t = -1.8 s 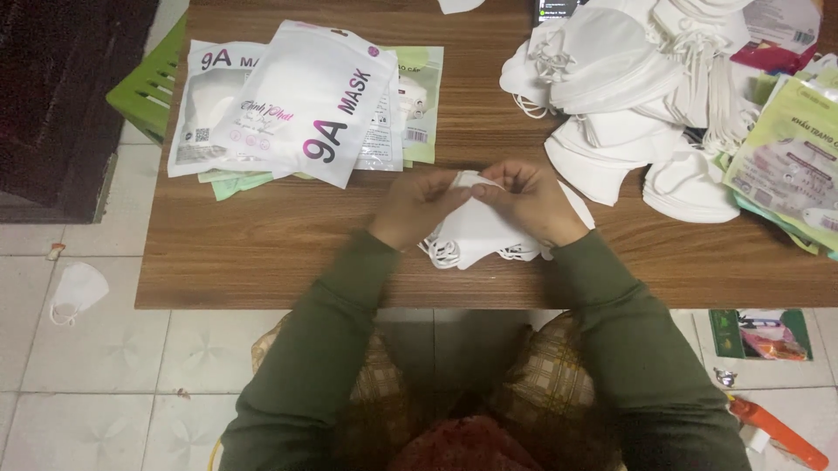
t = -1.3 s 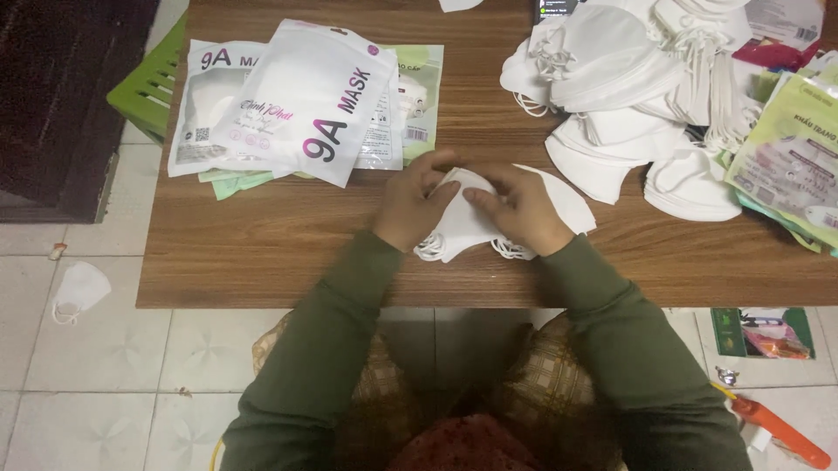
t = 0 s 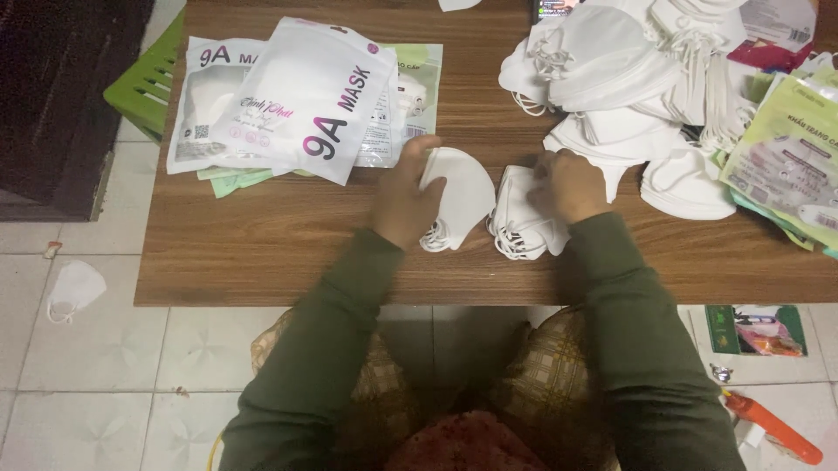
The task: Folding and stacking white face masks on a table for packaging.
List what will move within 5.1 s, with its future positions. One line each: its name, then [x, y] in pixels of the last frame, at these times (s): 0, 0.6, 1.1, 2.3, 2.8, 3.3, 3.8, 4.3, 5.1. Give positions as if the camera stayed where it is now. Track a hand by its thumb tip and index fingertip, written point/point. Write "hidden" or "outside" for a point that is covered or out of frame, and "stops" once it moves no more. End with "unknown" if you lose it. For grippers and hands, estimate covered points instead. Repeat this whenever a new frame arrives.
white face mask: [532, 207] [531, 205] [531, 205] [505, 219] hidden hidden hidden hidden hidden
white face mask: hidden hidden hidden hidden [535, 207] [535, 207] [534, 209] [550, 198] [550, 174]
left hand: [442, 175]/[439, 137] [438, 180]/[456, 177] [440, 185]/[454, 180] [464, 180]/[457, 173] [447, 171]/[443, 168] [445, 173]/[442, 169] [445, 173]/[443, 171] [444, 172]/[442, 169] [452, 168]/[449, 166]
right hand: [540, 196]/[541, 177] [553, 182]/[547, 168] [542, 195]/[542, 175] [506, 188]/[500, 181] [536, 189]/[540, 165] [538, 192]/[540, 171] [539, 189]/[540, 179] [549, 171]/[549, 152] [555, 143]/[582, 104]

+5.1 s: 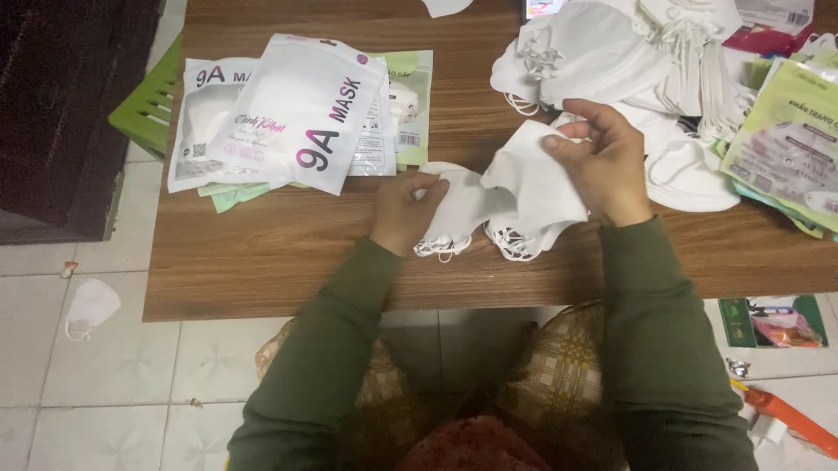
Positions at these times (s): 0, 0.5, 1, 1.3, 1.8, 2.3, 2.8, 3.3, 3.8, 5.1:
white face mask: [540, 174] [546, 163] [513, 216] [489, 226] [488, 228] [468, 197] hidden hidden hidden hidden
white face mask: hidden hidden hidden hidden hidden [538, 214] [538, 214] [532, 208] [519, 173] [463, 209]
left hand: [443, 174]/[440, 172] [446, 178]/[439, 176] [449, 182]/[443, 180] [454, 186]/[455, 187] [456, 190]/[454, 189] [422, 171]/[422, 169] [417, 164]/[418, 165] [424, 171]/[425, 169] [424, 170]/[425, 169] [437, 178]/[435, 175]
right hand: [543, 144]/[567, 103] [582, 120]/[587, 95] [515, 176]/[505, 168] [482, 194]/[479, 189] [477, 193]/[475, 191] [506, 230]/[515, 197] [546, 191]/[556, 174] [531, 188]/[524, 173] [531, 146]/[532, 135] [500, 178]/[499, 166]

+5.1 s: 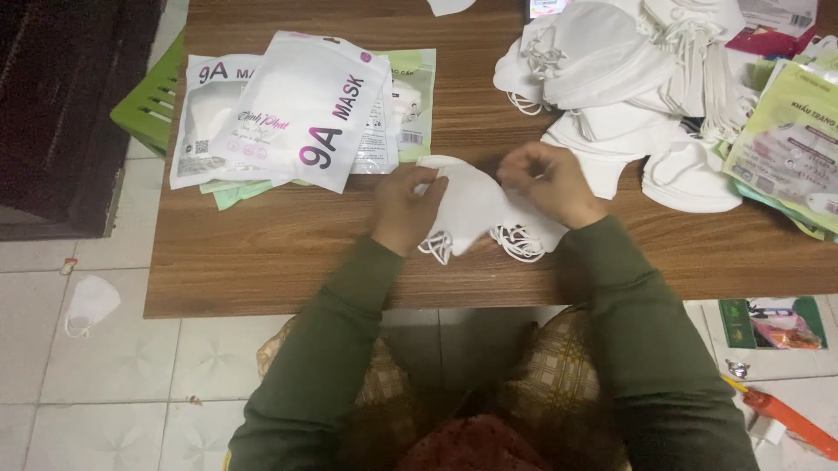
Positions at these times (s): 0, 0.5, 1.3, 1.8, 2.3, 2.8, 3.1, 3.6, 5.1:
white face mask: [534, 217] [534, 217] [534, 217] [534, 217] [533, 214] [534, 215] [535, 214] [536, 177] [468, 215]
right hand: [504, 177]/[503, 166] [533, 196]/[531, 167] [544, 181]/[534, 167] [546, 182]/[539, 166] [550, 181]/[546, 177] [547, 184]/[545, 177] [546, 192]/[545, 180] [568, 142]/[566, 136] [523, 179]/[520, 171]

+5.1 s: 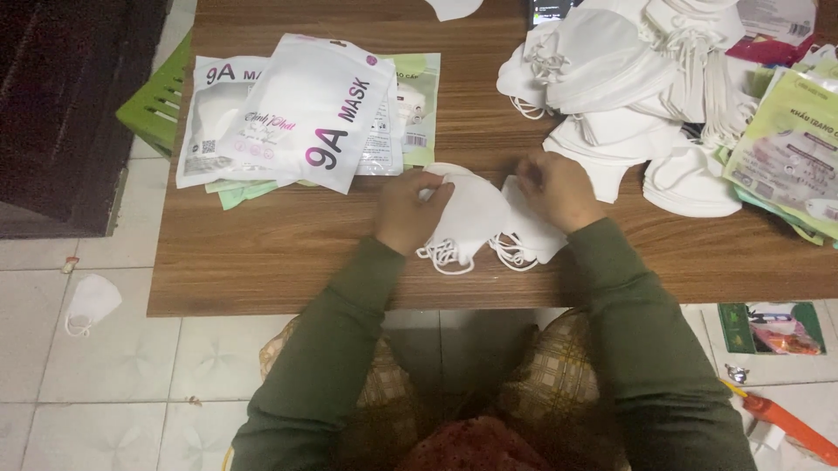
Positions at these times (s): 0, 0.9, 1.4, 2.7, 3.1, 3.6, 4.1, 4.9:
white face mask: [532, 222] [540, 187] [504, 238] [473, 217] hidden hidden hidden hidden
white face mask: hidden hidden hidden [534, 219] [534, 219] [534, 219] [534, 219] [543, 203]
left hand: [448, 185]/[443, 181] [446, 181]/[442, 180] [450, 184]/[446, 184] [451, 188]/[444, 186] [449, 188]/[443, 185] [448, 189]/[443, 186] [452, 192]/[446, 187] [460, 198]/[451, 194]
right hand: [525, 181]/[522, 174] [563, 154]/[564, 141] [494, 209]/[496, 201] [533, 196]/[537, 175] [539, 202]/[539, 183] [537, 205]/[534, 186] [533, 202]/[533, 180] [557, 177]/[556, 165]

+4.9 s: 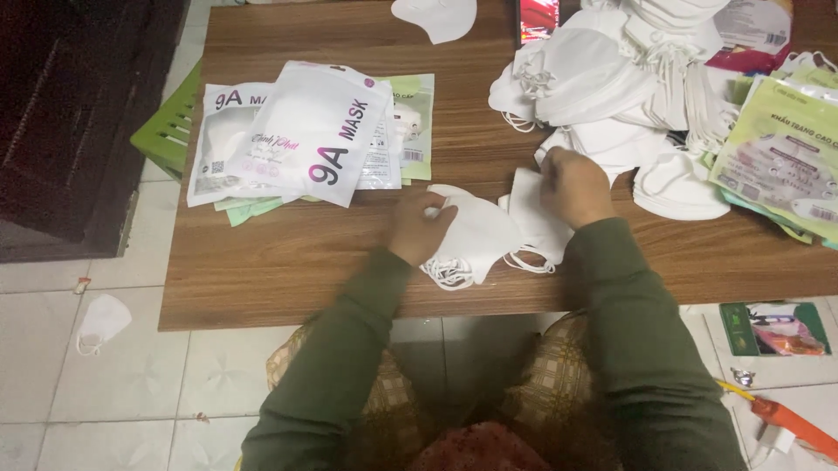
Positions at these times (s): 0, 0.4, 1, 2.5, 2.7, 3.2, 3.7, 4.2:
stack of folded white masks: [471, 233] [469, 230] [460, 234] [462, 218] [462, 220] stops
white face mask: [537, 209] [546, 158] [497, 229] hidden hidden hidden hidden hidden
right hand: [549, 185]/[548, 173] [577, 141]/[575, 131] [497, 199]/[495, 194] [539, 210]/[538, 186] [540, 209]/[542, 187] [549, 191]/[548, 190] [541, 205]/[541, 192] [556, 190]/[551, 182]

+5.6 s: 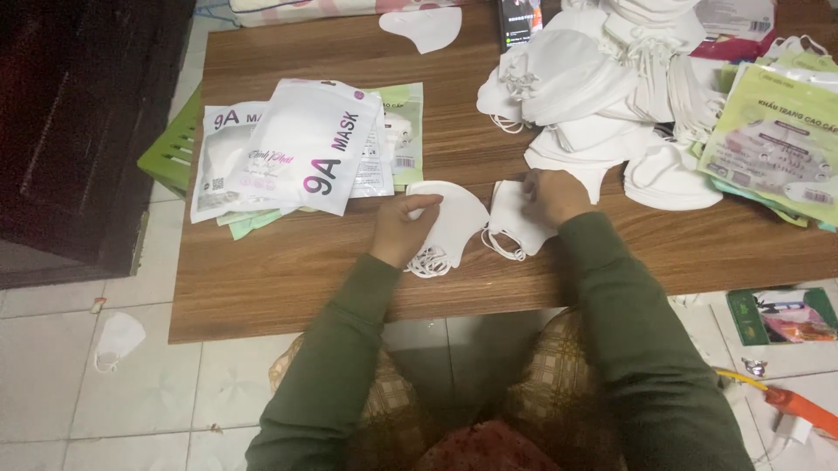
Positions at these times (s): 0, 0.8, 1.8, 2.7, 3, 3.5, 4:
stack of folded white masks: [448, 225] [448, 235] [460, 230] [452, 199] [447, 205] [447, 221] [465, 226]
white face mask: [521, 216] [468, 235] [469, 227] hidden hidden hidden hidden
white face mask: hidden [536, 200] [536, 200] [536, 200] [528, 183] [504, 186] [488, 212]
left hand: [436, 206]/[441, 196] [457, 202]/[447, 203] [444, 210]/[440, 205] [433, 169]/[422, 172] [423, 175]/[415, 177] [443, 189]/[441, 192] [449, 190]/[453, 196]
right hand: [528, 211]/[528, 192] [470, 226]/[461, 200] [554, 206]/[561, 175] [539, 189]/[535, 177] [555, 181]/[552, 173] [514, 180]/[511, 177] [499, 199]/[497, 203]

